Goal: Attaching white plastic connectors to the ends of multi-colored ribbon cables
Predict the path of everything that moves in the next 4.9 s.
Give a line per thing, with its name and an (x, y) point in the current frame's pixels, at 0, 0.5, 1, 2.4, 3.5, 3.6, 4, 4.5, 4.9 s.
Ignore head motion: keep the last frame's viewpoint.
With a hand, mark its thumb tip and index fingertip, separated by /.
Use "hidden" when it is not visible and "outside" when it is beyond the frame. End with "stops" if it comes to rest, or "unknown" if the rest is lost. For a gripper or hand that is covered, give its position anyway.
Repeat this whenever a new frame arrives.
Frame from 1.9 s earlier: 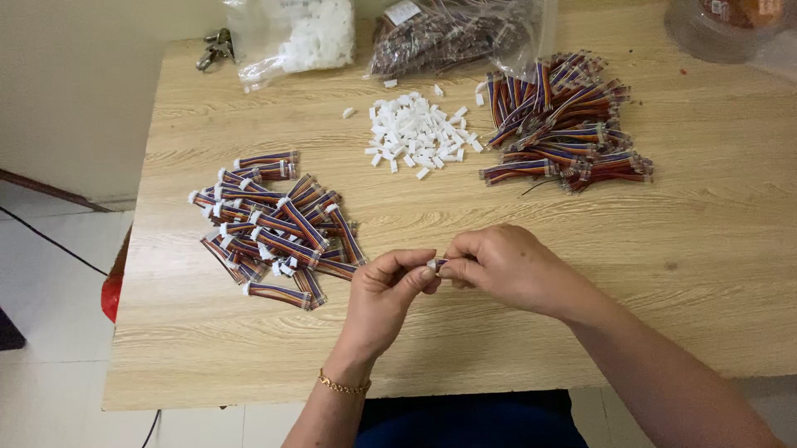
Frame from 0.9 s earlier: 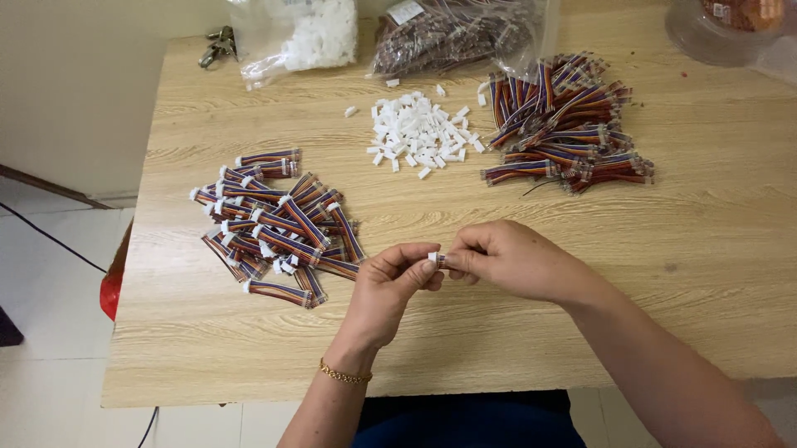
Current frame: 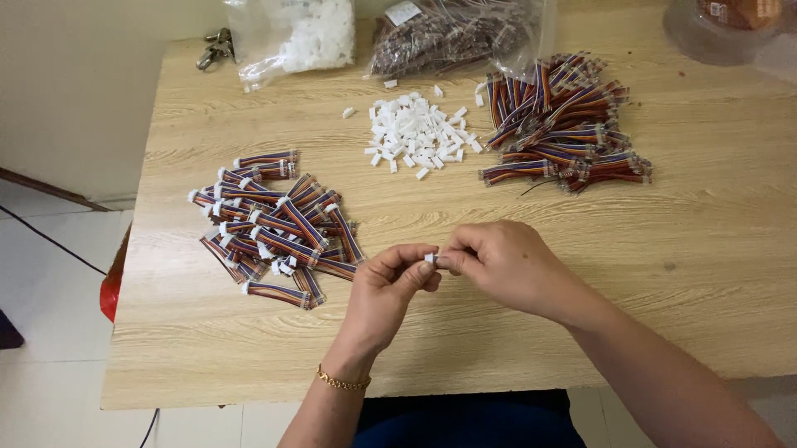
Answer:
multi-colored ribbon cable: (445, 260) (444, 259) (442, 261) (297, 209) (332, 223) stops
white plastic connector: (430, 259) (429, 257) (428, 259) (262, 216) (296, 220) stops
multi-colored ribbon cable: hidden hidden hidden hidden (572, 71) (578, 88) (478, 196) (480, 277) (480, 272)
left hand: (431, 265)/(434, 250) (432, 264)/(435, 249) (430, 266)/(434, 251) (259, 219)/(252, 211) (439, 216)/(441, 195) (452, 210)/(454, 186) (486, 200)/(490, 190) (496, 252)/(496, 260) (474, 247)/(483, 249)
right hand: (449, 258)/(459, 268) (448, 261)/(460, 270) (448, 262)/(464, 274) (606, 139)/(601, 137) (563, 87)/(562, 88) (564, 106)/(565, 113) (465, 232)/(482, 235) (478, 227)/(475, 235) (484, 219)/(483, 233)

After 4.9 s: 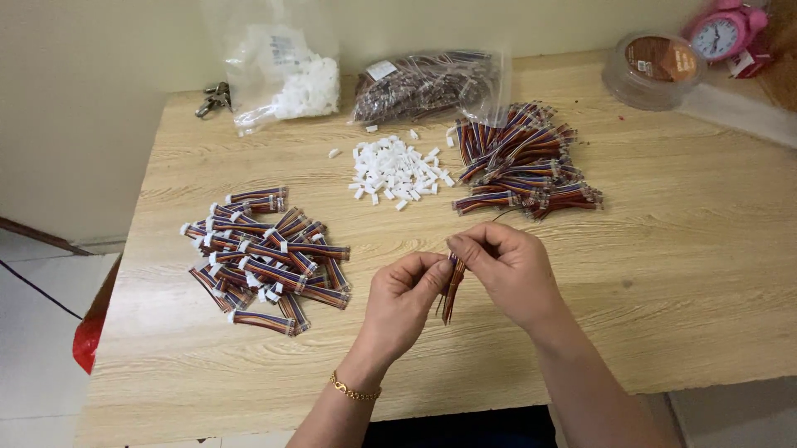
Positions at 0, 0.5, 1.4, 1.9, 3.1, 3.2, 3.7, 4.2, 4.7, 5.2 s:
multi-colored ribbon cable: (452, 284) (450, 283) (446, 275) (449, 262) (431, 278) (431, 281) (425, 274) (418, 255) (418, 258) (420, 264)
left hand: (446, 262)/(455, 265) (439, 261)/(449, 264) (450, 272)/(459, 273) (443, 277)/(452, 284) (419, 288)/(421, 288) (420, 288)/(422, 289) (418, 279)/(424, 272) (418, 258)/(420, 253) (418, 259)/(423, 257) (412, 258)/(419, 261)
right hand: (452, 235)/(452, 248) (448, 232)/(448, 247) (437, 232)/(440, 243) (451, 230)/(449, 243) (436, 277)/(455, 281) (436, 279)/(455, 274) (429, 270)/(438, 281) (416, 263)/(417, 273) (417, 266)/(418, 277) (419, 275)/(421, 285)

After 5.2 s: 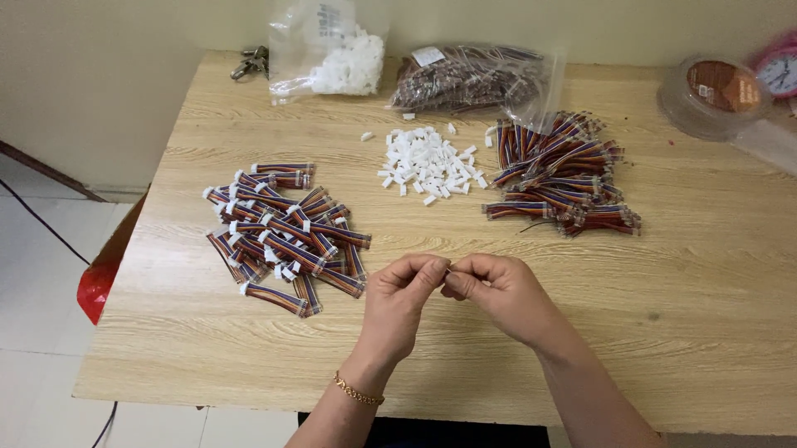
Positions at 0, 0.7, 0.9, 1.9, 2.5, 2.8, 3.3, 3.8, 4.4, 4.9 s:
multi-colored ribbon cable: (448, 266) (442, 226) (456, 207) (452, 253) (433, 287) stops
white plastic connector: (428, 200) (428, 200) (428, 200) (416, 250) (411, 278) (411, 280) (417, 282) stops
left hand: (442, 258)/(448, 263) (426, 215)/(429, 218) (428, 207)/(422, 199) (421, 254)/(419, 245) (401, 278)/(405, 270) (405, 284)/(412, 268) (408, 284)/(416, 269) (411, 287)/(416, 270) stops
right hand: (444, 277)/(445, 287) (443, 230)/(442, 239) (455, 213)/(455, 221) (451, 255)/(452, 265) (437, 293)/(440, 305) (440, 297)/(442, 311) (441, 296)/(446, 311) (447, 296)/(449, 310) (446, 294)/(450, 306) (444, 294)/(445, 303)

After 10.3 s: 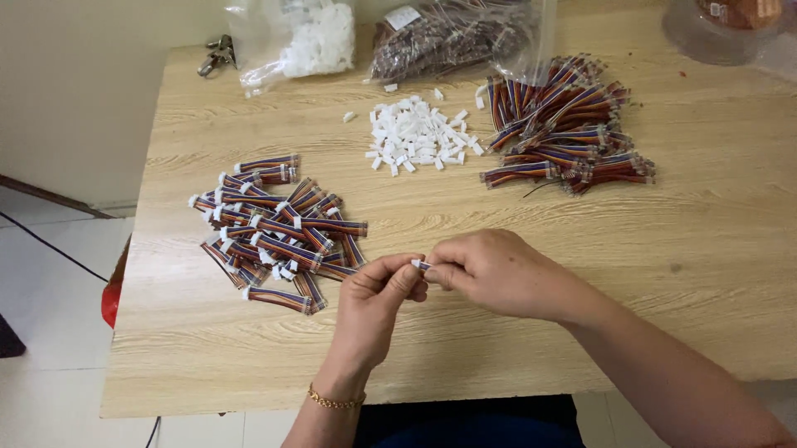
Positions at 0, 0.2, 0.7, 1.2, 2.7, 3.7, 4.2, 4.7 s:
multi-colored ribbon cable: (426, 266) (428, 268) (430, 271) (285, 229) (300, 227) stops
white plastic connector: (416, 264) (419, 267) (420, 270) (247, 232) (261, 237) stops
multi-colored ribbon cable: hidden hidden hidden hidden (523, 183) (466, 248) (459, 267) (454, 263)
left hand: (412, 267)/(418, 256) (418, 270)/(423, 260) (419, 277)/(425, 266) (243, 231)/(236, 225) (475, 230)/(467, 192) (440, 273)/(445, 281) (450, 280)/(451, 277) (442, 271)/(445, 272)
right hand: (435, 271)/(444, 284) (432, 267)/(451, 285) (432, 274)/(443, 284) (563, 152)/(562, 148) (566, 145)/(566, 144) (493, 224)/(493, 207) (459, 268)/(465, 275) (468, 262)/(473, 268)

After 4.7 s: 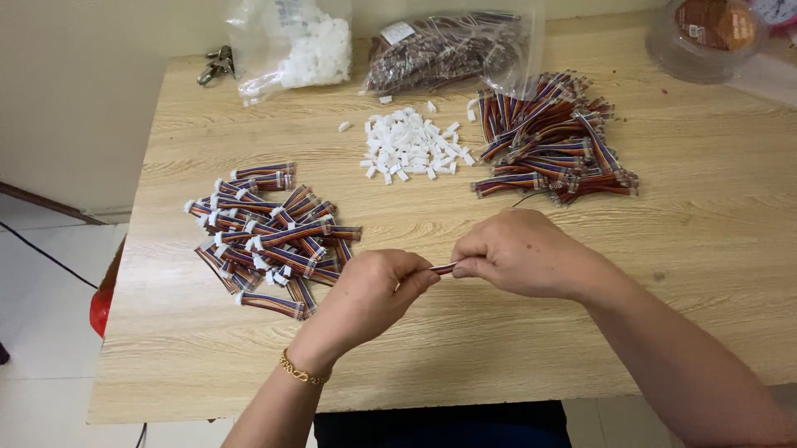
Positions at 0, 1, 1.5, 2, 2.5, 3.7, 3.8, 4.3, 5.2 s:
multi-colored ribbon cable: (443, 269) (438, 246) (447, 214) (440, 235) (436, 256) (429, 278) stops
white plastic connector: hidden (370, 169) (373, 164) (397, 234) (415, 274) (405, 273) (407, 274) (411, 277) (412, 278)
left hand: (432, 277)/(436, 278) (401, 198)/(390, 200) (393, 182)/(382, 182) (406, 239)/(399, 230) (426, 279)/(417, 233) (407, 285)/(408, 250) (409, 284)/(410, 250) (409, 285)/(414, 260) (411, 286)/(414, 262)
right hand: (457, 268)/(462, 274) (446, 246)/(449, 255) (449, 218)/(451, 231) (444, 238)/(443, 251) (437, 262)/(442, 283) (438, 285)/(441, 302) (438, 286)/(440, 301) (441, 284)/(447, 302) (441, 283)/(451, 302)

